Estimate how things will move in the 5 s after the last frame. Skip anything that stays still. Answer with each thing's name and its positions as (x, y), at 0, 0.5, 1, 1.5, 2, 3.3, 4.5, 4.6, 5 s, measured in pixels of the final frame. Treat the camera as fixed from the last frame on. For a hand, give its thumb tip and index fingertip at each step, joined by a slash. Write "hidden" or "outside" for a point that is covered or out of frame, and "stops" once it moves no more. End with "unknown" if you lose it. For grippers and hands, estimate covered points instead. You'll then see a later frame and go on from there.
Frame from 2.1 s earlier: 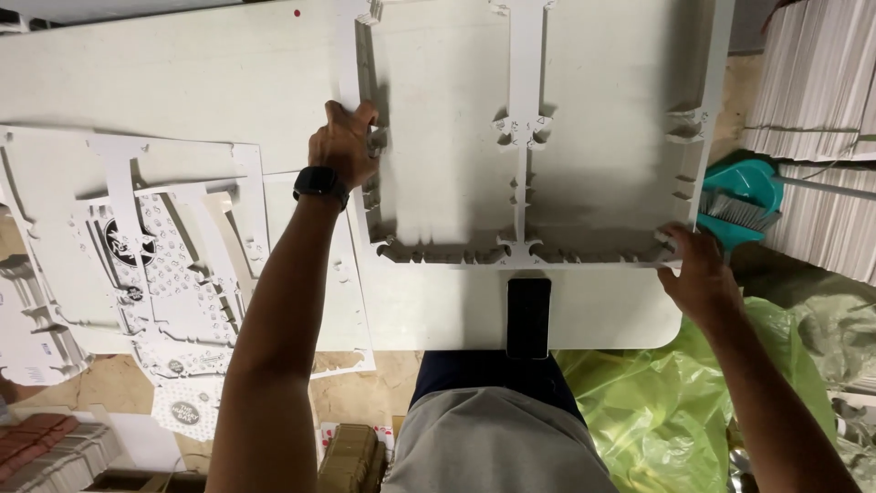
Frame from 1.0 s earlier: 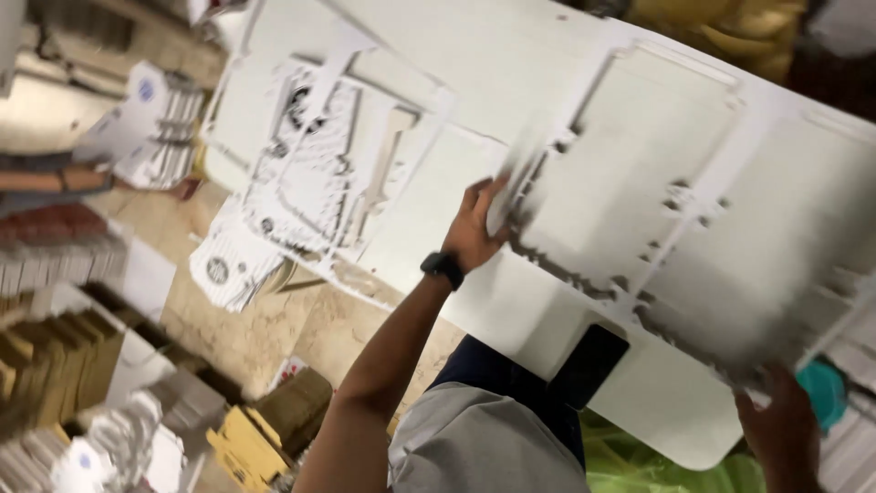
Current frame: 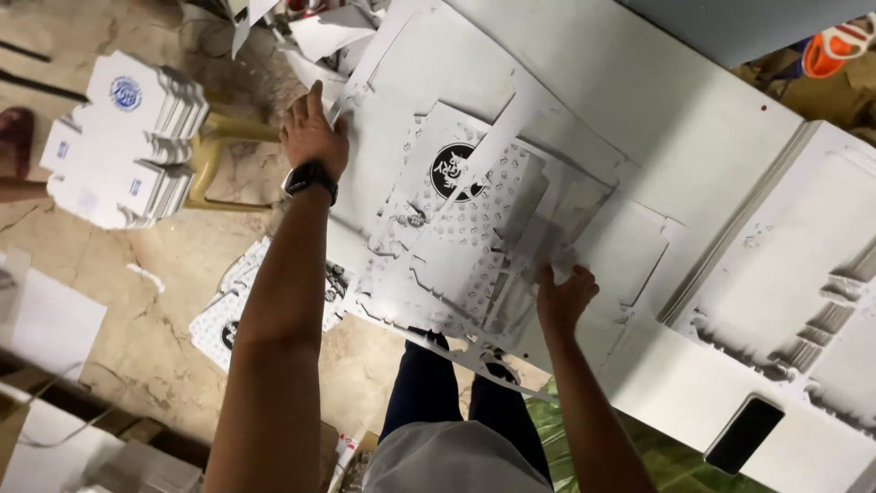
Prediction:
white die-cut cardboard frame: (463, 192) (455, 190) (522, 266) (542, 293) (517, 279) (520, 273) (523, 281) (528, 285) (586, 309)
white die-cut cardboard frame: (527, 260) (527, 260) (527, 260) (527, 260) (527, 260) (514, 270) (516, 276) (519, 279) (558, 299)
left hand: (344, 124)/(321, 92) (341, 126)/(322, 124) (404, 346)/(375, 328) (363, 267)/(352, 271) (386, 248)/(377, 212) (394, 242)/(410, 207) (389, 250)/(421, 227) (393, 267)/(429, 242) (451, 354)/(519, 332)
right hand: (544, 269)/(576, 271) (550, 275)/(569, 274) (634, 344)/(648, 347) (652, 382)/(666, 380) (615, 344)/(639, 318) (610, 341)/(623, 317) (627, 358)/(634, 324) (638, 369)/(646, 332) (738, 434)/(767, 388)

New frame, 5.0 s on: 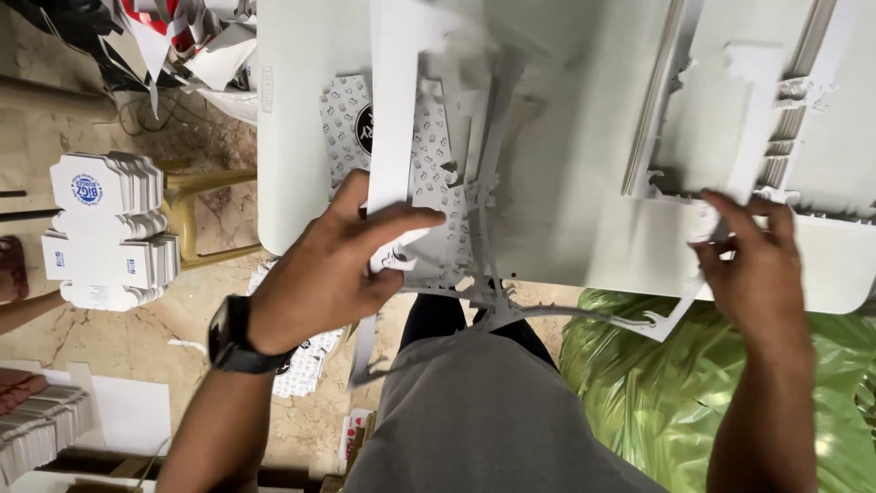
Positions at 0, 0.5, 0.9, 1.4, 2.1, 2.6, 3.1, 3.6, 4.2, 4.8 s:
white die-cut cardboard frame: (500, 185) (483, 203) (494, 212) (583, 201) outside outside outside (681, 124) (579, 170) (860, 113)
white die-cut cardboard frame: (486, 192) (478, 202) (487, 211) (543, 205) (801, 196) (725, 172) (660, 151) (604, 133) (544, 170) (580, 160)
left hand: (398, 267)/(434, 221) (348, 216)/(359, 187) (376, 212)/(397, 184) (495, 279)/(555, 258) outside outside outside (484, 195)/(473, 146) (433, 220)/(417, 192) (776, 149)/outside
right hand: (702, 250)/(706, 196) (624, 241)/(622, 201) (625, 257)/(624, 218) (778, 315)/(827, 262) outside outside outside outside (802, 122)/(801, 69) outside

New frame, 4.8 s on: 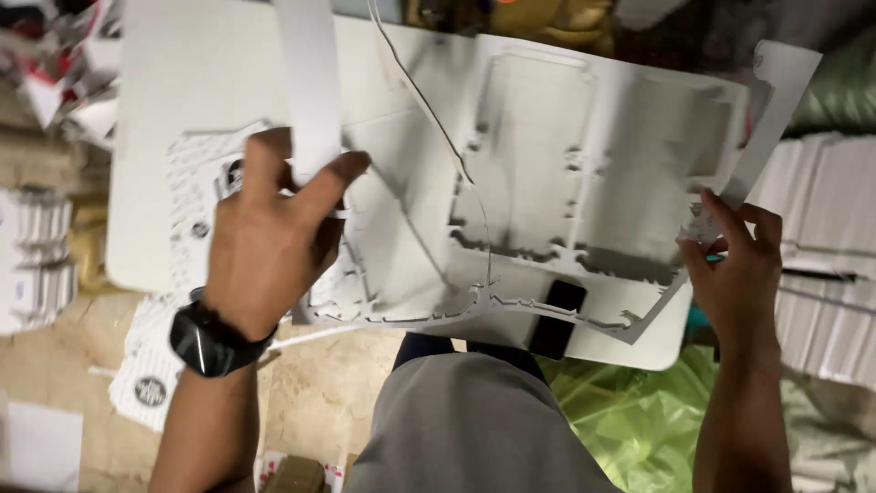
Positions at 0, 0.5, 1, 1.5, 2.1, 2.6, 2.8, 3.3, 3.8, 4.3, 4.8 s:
white die-cut cardboard frame: (472, 185) (692, 189) (600, 162) (600, 158) (590, 161) (581, 166) (580, 166) (587, 161) (586, 162) stops
left hand: (318, 210)/(355, 155) (571, 138)/(640, 109) (458, 146)/(479, 121) (466, 154)/(479, 132) (475, 162)/(476, 133) (450, 160)/(464, 141) (453, 161)/(471, 138) (593, 76)/(598, 46) (633, 83)/(646, 50) (620, 88)/(636, 66) (638, 96)/(650, 45)
right hand: (691, 240)/(707, 195) (837, 317)/outside (753, 236)/(757, 193) (758, 211)/(749, 178) (713, 219)/(711, 185) (706, 206)/(706, 174) (699, 206)/(704, 173) (695, 205)/(694, 178) (696, 203)/(697, 174) (699, 204)/(701, 174) (696, 205)/(694, 174)

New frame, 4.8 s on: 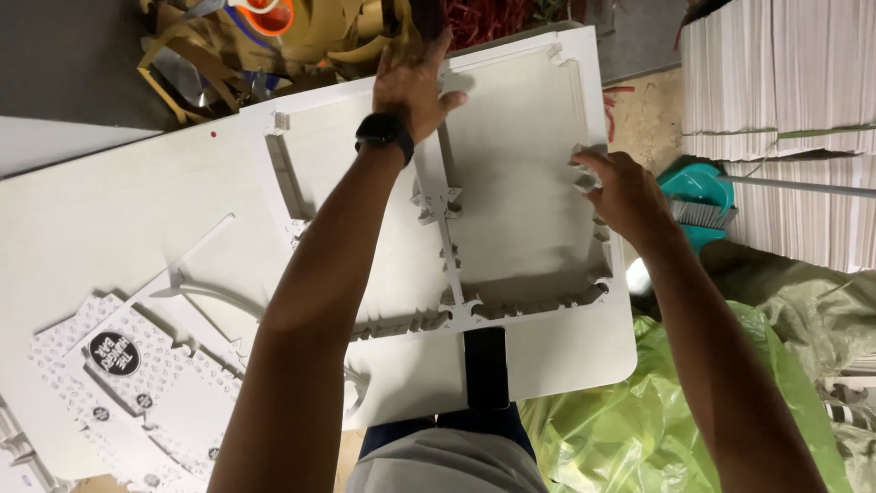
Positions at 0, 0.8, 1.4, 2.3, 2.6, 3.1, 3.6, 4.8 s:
white die-cut cardboard frame: (219, 349) (219, 349) (219, 349) (219, 349) (219, 349) (266, 333) (247, 353) (200, 424)
left hand: (465, 96)/(448, 30) (427, 224)/(413, 204) (428, 352)/(418, 320) (447, 334)/(447, 315) (405, 375)/(396, 357) (158, 433)/(122, 445) (169, 415)/(139, 425) outside
right hand: (589, 192)/(572, 158) (584, 193)/(571, 159) (523, 335)/(521, 313) (494, 311)/(483, 303) (509, 342)/(505, 328) (277, 383)/(272, 371) (261, 357)/(267, 335) (475, 475)/(488, 489)

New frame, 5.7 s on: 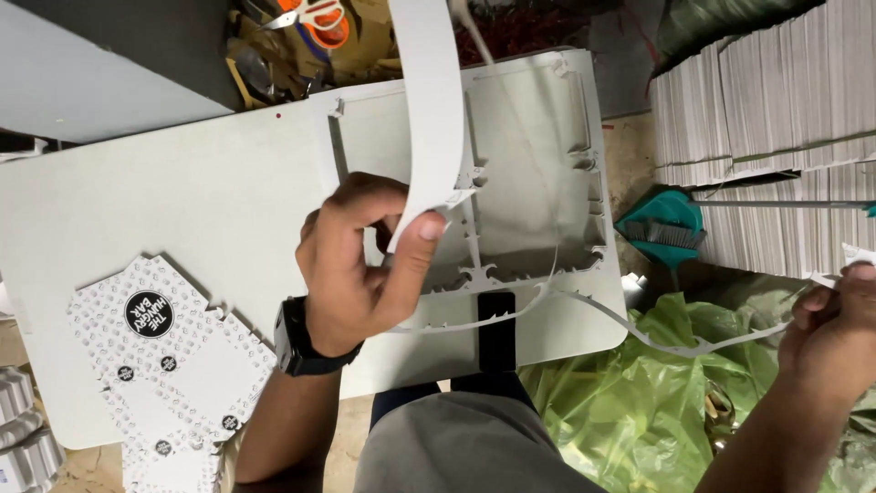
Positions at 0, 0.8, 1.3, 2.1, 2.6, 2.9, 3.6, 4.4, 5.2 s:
white die-cut cardboard frame: (547, 185) (461, 170) (471, 155) (464, 173) stops
left hand: (429, 216)/(402, 215) (326, 181)/(317, 191) (315, 167)/(303, 176) (327, 189)/(319, 196) (343, 198)/(324, 172) (352, 207)/(346, 183) (347, 214)/(348, 189) (337, 214)/(347, 182) (470, 270)/(471, 262)
right hand: (857, 266)/(850, 278) (694, 183)/(712, 159) (720, 129)/(747, 99) (692, 163)/(710, 135) (603, 138)/(616, 119) (597, 147)/(611, 134) (605, 154)/(606, 129) (591, 174)/(577, 141) (588, 173)/(575, 143)

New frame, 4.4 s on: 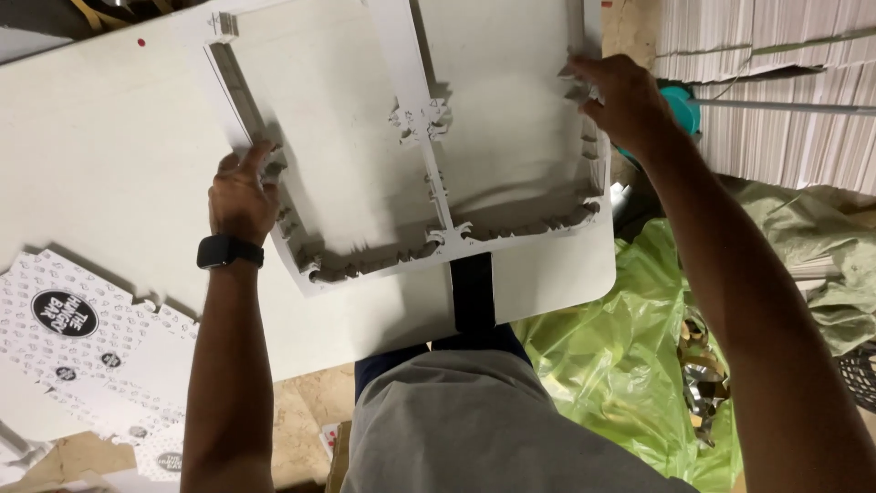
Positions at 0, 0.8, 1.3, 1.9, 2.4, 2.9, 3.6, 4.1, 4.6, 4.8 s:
left hand: (265, 184)/(268, 140) (438, 239)/(439, 231) (434, 242)/(432, 244) outside outside outside outside (406, 63)/(381, 26) (430, 231)/(419, 200) (436, 275)/(427, 232)
right hand: (586, 108)/(570, 61) (582, 104)/(566, 64) (582, 107)/(566, 60) (580, 101)/(569, 64) (588, 106)/(570, 66) (593, 104)/(566, 64) (601, 95)/(571, 63) (601, 94)/(568, 66) (598, 97)/(565, 64) (594, 101)/(564, 64)

